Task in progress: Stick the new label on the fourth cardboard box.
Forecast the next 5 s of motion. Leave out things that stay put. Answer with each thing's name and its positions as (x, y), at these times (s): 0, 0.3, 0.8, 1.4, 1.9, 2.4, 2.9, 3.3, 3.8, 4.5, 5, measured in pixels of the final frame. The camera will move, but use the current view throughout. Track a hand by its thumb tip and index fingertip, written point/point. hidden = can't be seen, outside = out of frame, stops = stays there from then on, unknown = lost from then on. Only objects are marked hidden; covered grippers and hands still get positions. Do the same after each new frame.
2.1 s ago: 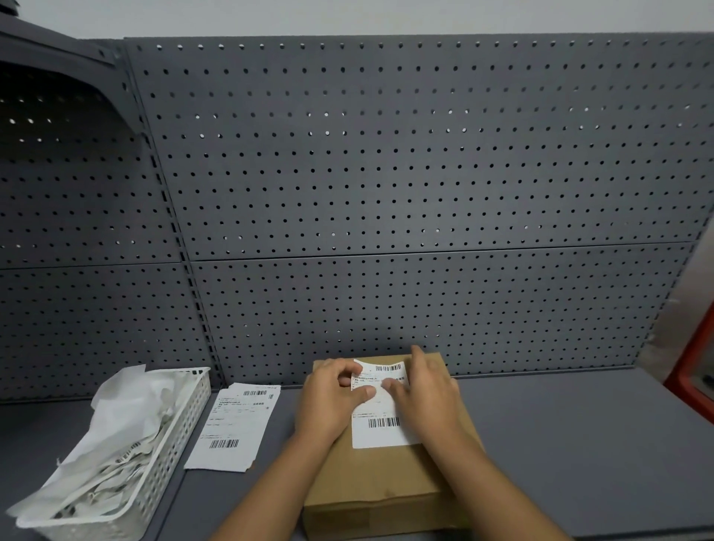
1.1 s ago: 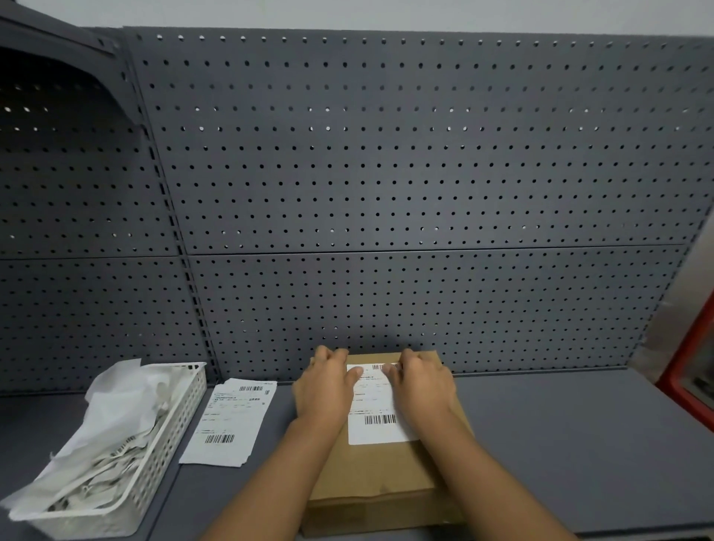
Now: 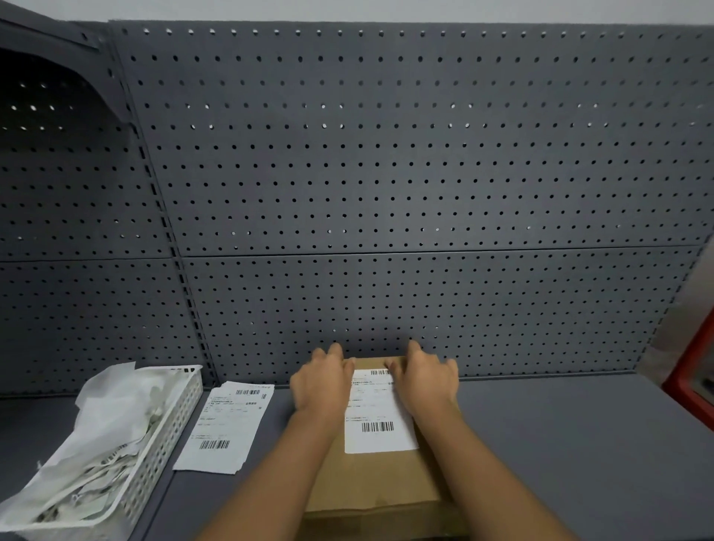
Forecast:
left hand: (349, 354)/(336, 360) (335, 356)/(338, 359) (371, 384)/(376, 367) (374, 394)/(373, 362) (372, 403)/(374, 390) (370, 406)/(374, 377) (370, 427)/(374, 413) (366, 433)/(374, 404) (361, 451)/(374, 440) (360, 443)/(346, 391) (354, 444)/(282, 413)
right hand: (396, 356)/(411, 365) (415, 356)/(414, 365) (385, 390)/(370, 374) (387, 392)/(379, 389) (384, 407)/(378, 411) (389, 403)/(379, 401) (390, 426)/(372, 417) (407, 433)/(391, 430) (421, 459)/(405, 450) (401, 434)/(400, 390) (421, 430)/(447, 395)

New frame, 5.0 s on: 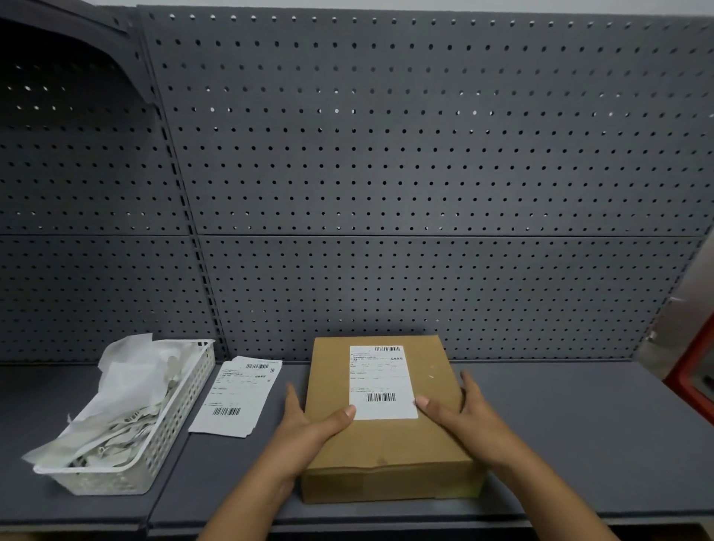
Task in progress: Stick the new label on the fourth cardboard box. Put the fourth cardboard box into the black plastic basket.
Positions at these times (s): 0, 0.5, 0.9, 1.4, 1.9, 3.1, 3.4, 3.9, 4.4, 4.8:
brown cardboard box: (387, 416) (388, 405) (380, 399) (390, 402) (498, 489) hidden hidden hidden hidden hidden
white barcode shipping label: (380, 382) (382, 374) (372, 368) (386, 366) (508, 443) hidden hidden hidden hidden hidden
left hand: (358, 409)/(290, 384) (351, 410)/(339, 390) (339, 401)/(332, 385) (344, 394)/(342, 375) (438, 458)/(441, 421) unknown
right hand: (420, 400)/(446, 371) (445, 401)/(439, 385) (435, 392)/(430, 378) (455, 404)/(454, 388) outside/(629, 535) unknown

